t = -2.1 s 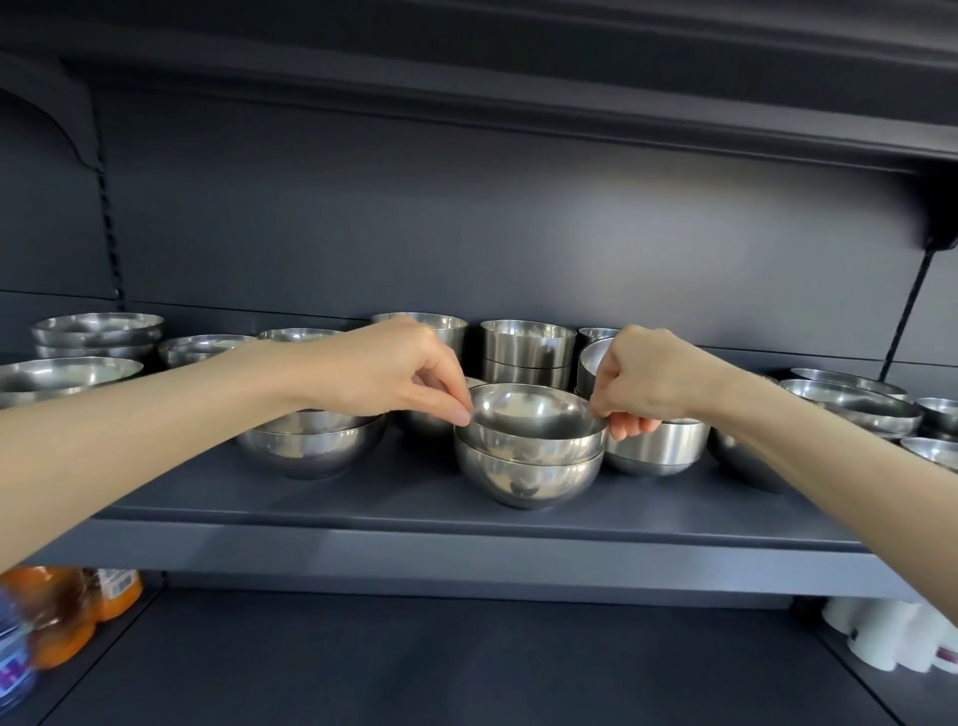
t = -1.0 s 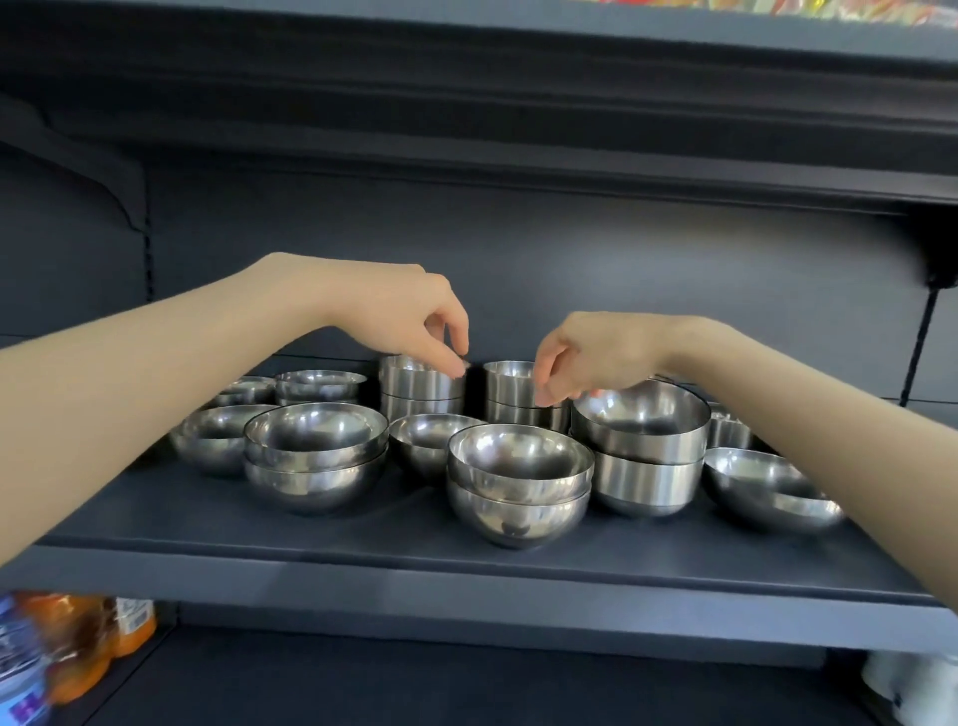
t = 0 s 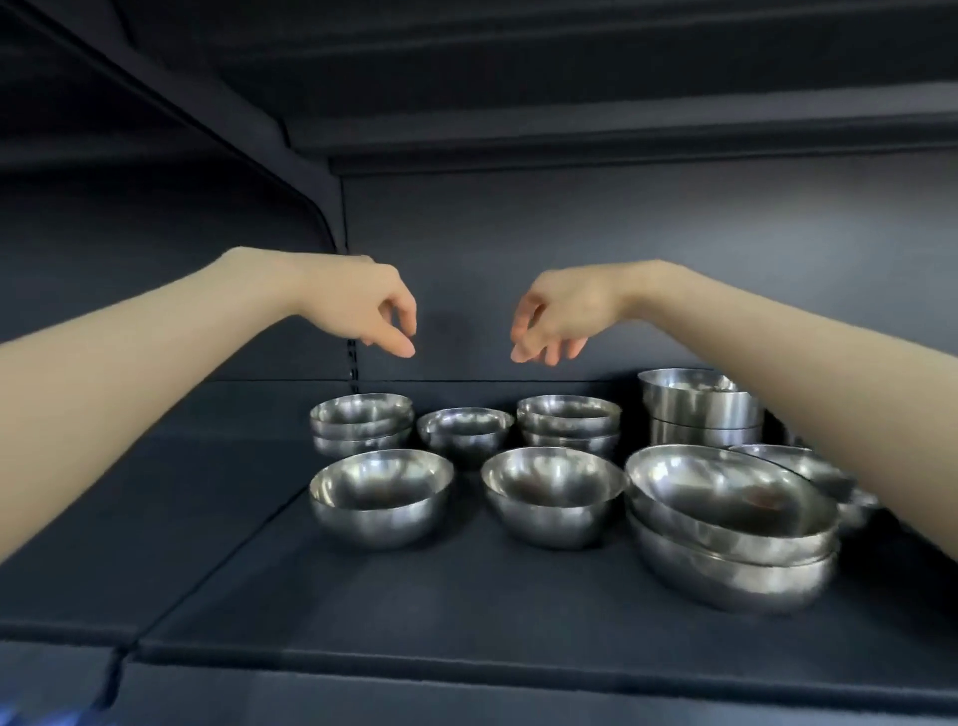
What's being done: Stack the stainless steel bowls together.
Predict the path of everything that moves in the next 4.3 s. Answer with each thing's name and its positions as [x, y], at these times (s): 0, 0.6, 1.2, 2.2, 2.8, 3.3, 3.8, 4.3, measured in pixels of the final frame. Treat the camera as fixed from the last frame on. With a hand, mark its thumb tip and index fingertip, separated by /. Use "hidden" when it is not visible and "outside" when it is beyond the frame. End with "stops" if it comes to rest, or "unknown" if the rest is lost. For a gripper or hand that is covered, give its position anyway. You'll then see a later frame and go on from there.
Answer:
small stainless steel bowl: [464, 434] [464, 434] [464, 434] [464, 434] [464, 434] [464, 434] [463, 430] [418, 364]
left hand: [418, 354]/[412, 342] [327, 398]/[305, 392] [329, 416]/[311, 427] [322, 421]/[312, 437] [346, 381]/[330, 385] [440, 411]/[430, 407] [427, 409]/[429, 415] [383, 341]/[386, 347]
right hand: [510, 353]/[516, 351] [400, 389]/[412, 385] [402, 411]/[413, 419] [402, 408]/[404, 420] [421, 378]/[435, 384] [490, 404]/[495, 400] [503, 416]/[500, 412] [467, 334]/[459, 344]

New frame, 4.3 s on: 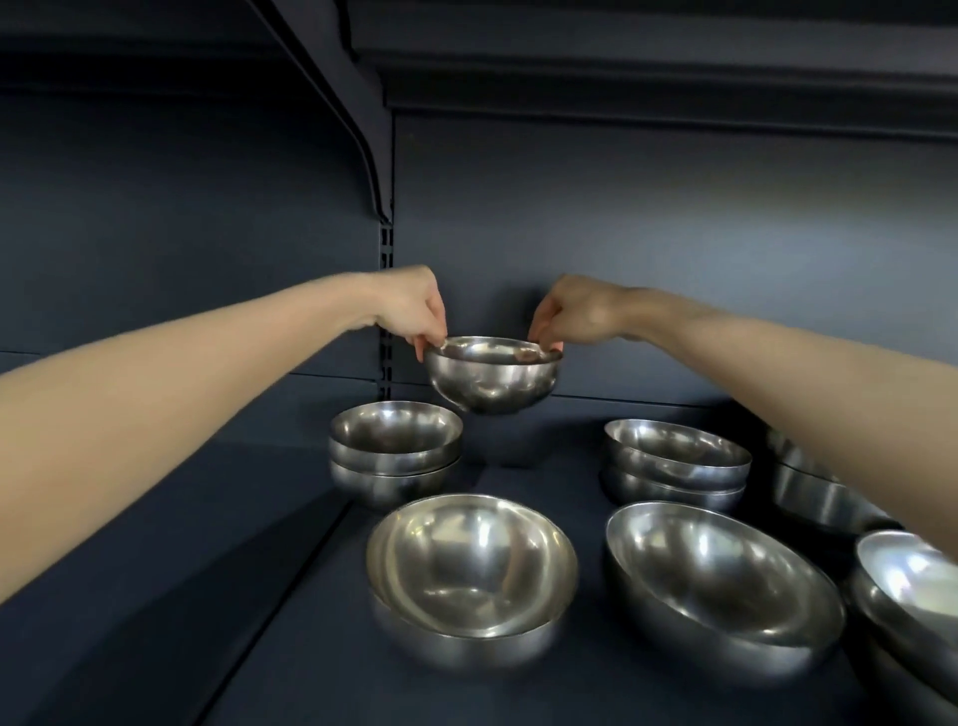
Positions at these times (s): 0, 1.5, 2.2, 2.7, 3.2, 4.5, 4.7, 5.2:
small stainless steel bowl: [493, 374] [433, 421] [427, 433] stops
small stainless steel bowl: [472, 581] [472, 581] [472, 581] [472, 581] [474, 584] [431, 380] [433, 389] [434, 394]
left hand: [437, 337]/[438, 346] [392, 382]/[392, 394] [392, 370]/[384, 382] [414, 417]/[392, 417] [439, 670]/[409, 503] [389, 415]/[394, 354] [395, 422]/[398, 370] [393, 422]/[406, 379]
right hand: [547, 337]/[533, 348] [487, 388]/[485, 405] [485, 380]/[497, 391] [497, 419]/[510, 420] [518, 524]/[526, 506] [504, 353]/[488, 361] [506, 360]/[489, 373] [496, 370]/[489, 384]

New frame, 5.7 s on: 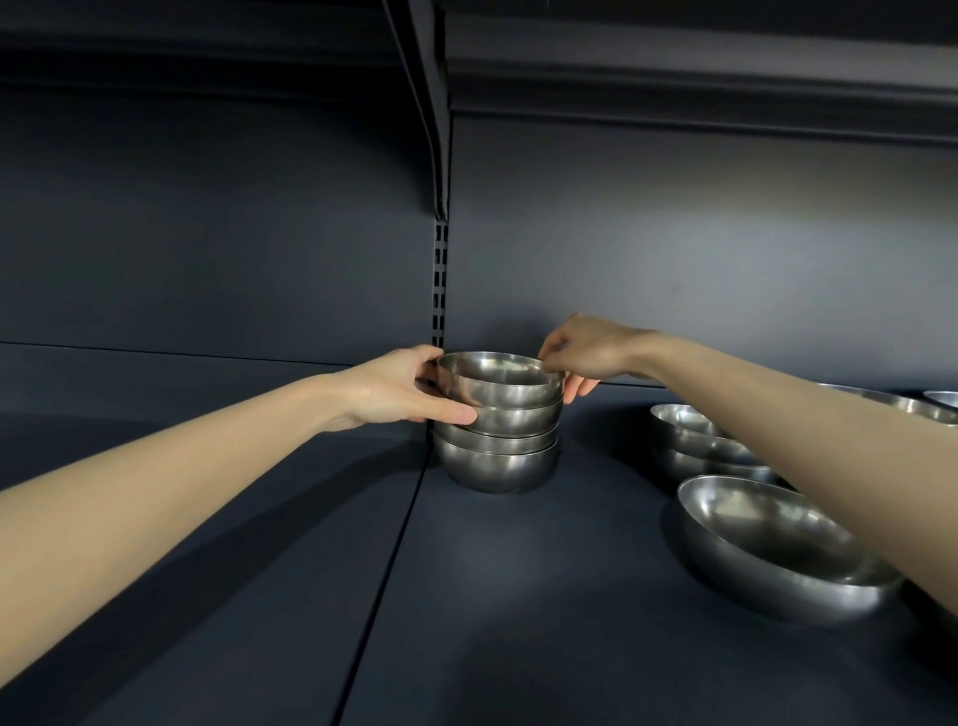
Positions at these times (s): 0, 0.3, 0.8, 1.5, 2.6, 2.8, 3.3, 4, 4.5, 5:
small stainless steel bowl: [498, 380] [500, 380] [500, 382] [500, 382] [470, 374] stops
small stainless steel bowl: [786, 549] [786, 549] [786, 549] [786, 549] [786, 549] [786, 549] [786, 549] [757, 447] [741, 386] [726, 411]
left hand: [471, 417]/[472, 374] [468, 428]/[455, 363] [465, 427]/[463, 390] [464, 427]/[466, 391] [526, 360]/[511, 320] [613, 362]/[593, 325] [743, 499]/[681, 481] [677, 406]/[668, 424] [715, 364]/[679, 375] [739, 447]/[661, 414]
right hand: [548, 362]/[541, 374] [555, 357]/[547, 373] [556, 365]/[549, 382] [556, 359]/[547, 376] [622, 344]/[625, 350] [691, 354]/[687, 357] [804, 467]/[794, 465] [784, 410]/[794, 420] [787, 360]/[795, 384] [771, 387]/[764, 405]

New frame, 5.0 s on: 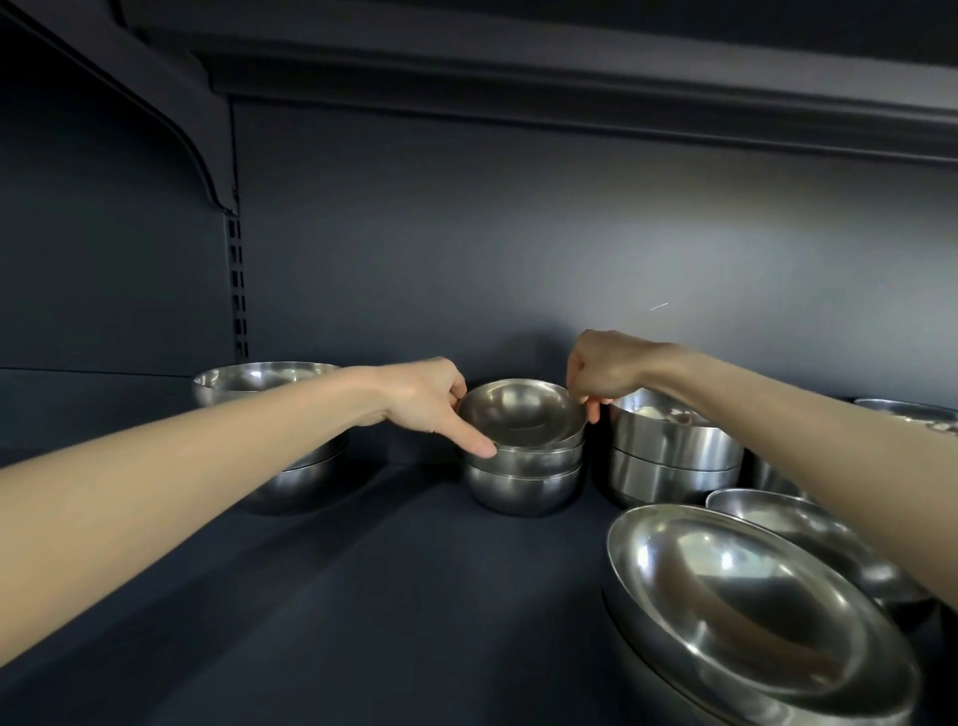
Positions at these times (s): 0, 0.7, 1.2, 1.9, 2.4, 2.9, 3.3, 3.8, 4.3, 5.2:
small stainless steel bowl: [838, 551] [838, 551] [838, 551] [838, 551] [838, 551] [818, 562] [826, 536] [789, 404] [580, 353] [529, 398]
left hand: [497, 458]/[467, 421] [493, 434]/[464, 397] [500, 420]/[472, 381] [682, 407]/[653, 404] [759, 465]/[730, 475] [717, 502]/[707, 508] [712, 476]/[713, 488] [705, 349]/[685, 372] [548, 375]/[526, 333] [514, 402]/[467, 369]
right hand: [578, 391]/[577, 409] [576, 397]/[578, 422] [577, 370]/[575, 385] [757, 390]/[763, 403] [849, 480]/[848, 481] [819, 507]/[845, 515] [827, 481]/[857, 490] [803, 361]/[808, 374] [624, 322]/[628, 349] [570, 375]/[576, 390]

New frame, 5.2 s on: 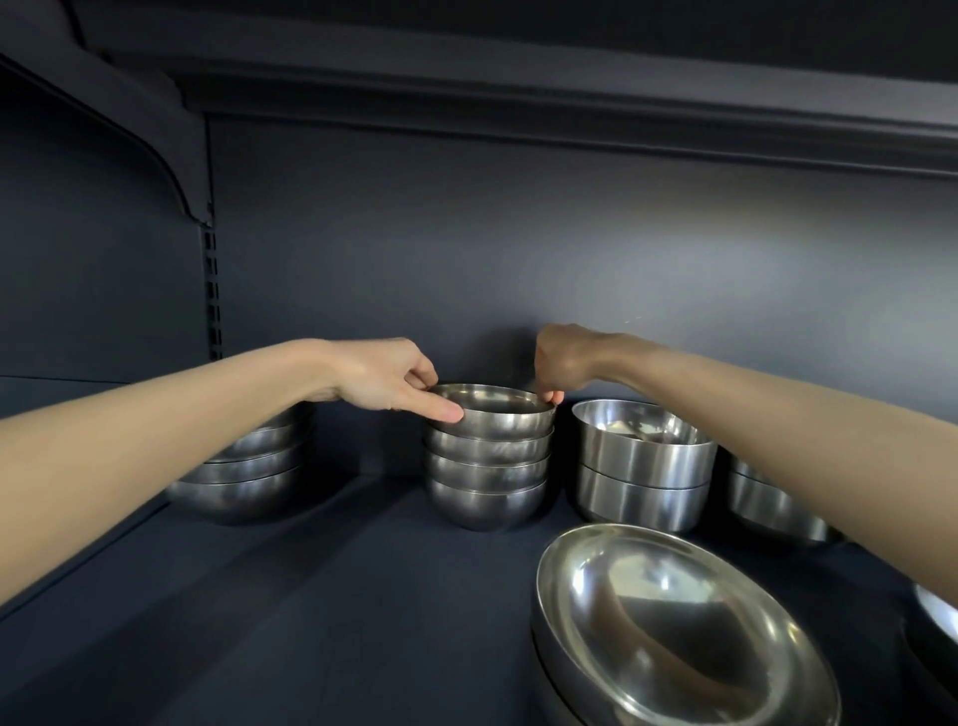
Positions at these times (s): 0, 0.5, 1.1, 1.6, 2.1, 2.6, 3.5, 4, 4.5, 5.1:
pair of nested steel bowls: [681, 644] [681, 644] [681, 644] [681, 644] [681, 644] [681, 644] [660, 646] [847, 543] outside outside
left hand: [466, 415]/[435, 381] [458, 417]/[436, 383] [459, 418]/[437, 387] [479, 388]/[457, 355] [602, 465]/[561, 422] outside/[555, 503] outside/[590, 647] [933, 716]/[717, 513] outside outside
right hand: [540, 388]/[547, 403] [542, 387]/[548, 400] [539, 391]/[551, 400] [550, 376]/[558, 383] [656, 424]/[655, 418] [836, 641]/[741, 550] [815, 708]/[712, 584] outside/[870, 489] outside outside

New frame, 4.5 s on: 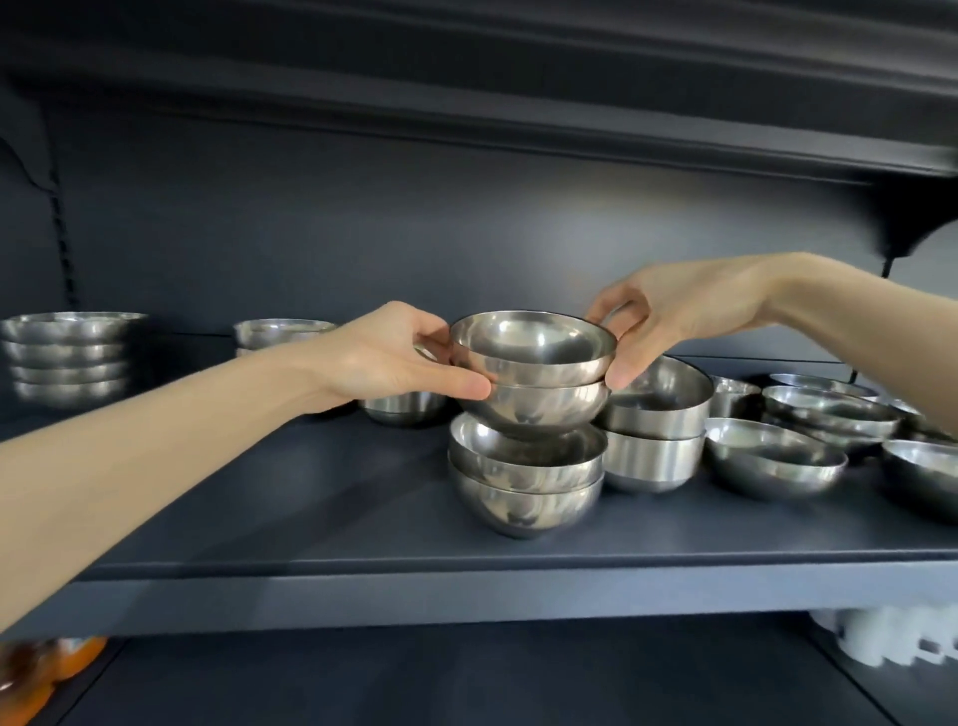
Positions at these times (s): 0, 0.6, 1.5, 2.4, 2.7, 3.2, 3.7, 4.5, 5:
pair of nested steel bowls: [531, 371] [540, 414] [526, 412] [354, 386] [307, 379] [268, 375] [269, 377] [247, 372] [247, 372]
pair of nested steel bowls: [525, 477] [525, 477] [515, 486] [360, 451] [314, 443] [277, 437] [276, 438] [249, 434] [246, 433]
left hand: [498, 396]/[486, 375] [506, 441]/[493, 424] [514, 509]/[485, 433] [335, 469]/[332, 402] [292, 454]/[291, 393] [254, 446]/[248, 402] [246, 439]/[249, 409] [230, 441]/[231, 406] [219, 387]/[193, 321]
right hand: [614, 406]/[582, 358] [614, 432]/[601, 391] [590, 451]/[541, 383] [378, 401]/[401, 362] [325, 388]/[352, 355] [282, 384]/[313, 354] [286, 381]/[314, 352] [266, 378]/[296, 349] [370, 366]/[385, 349]

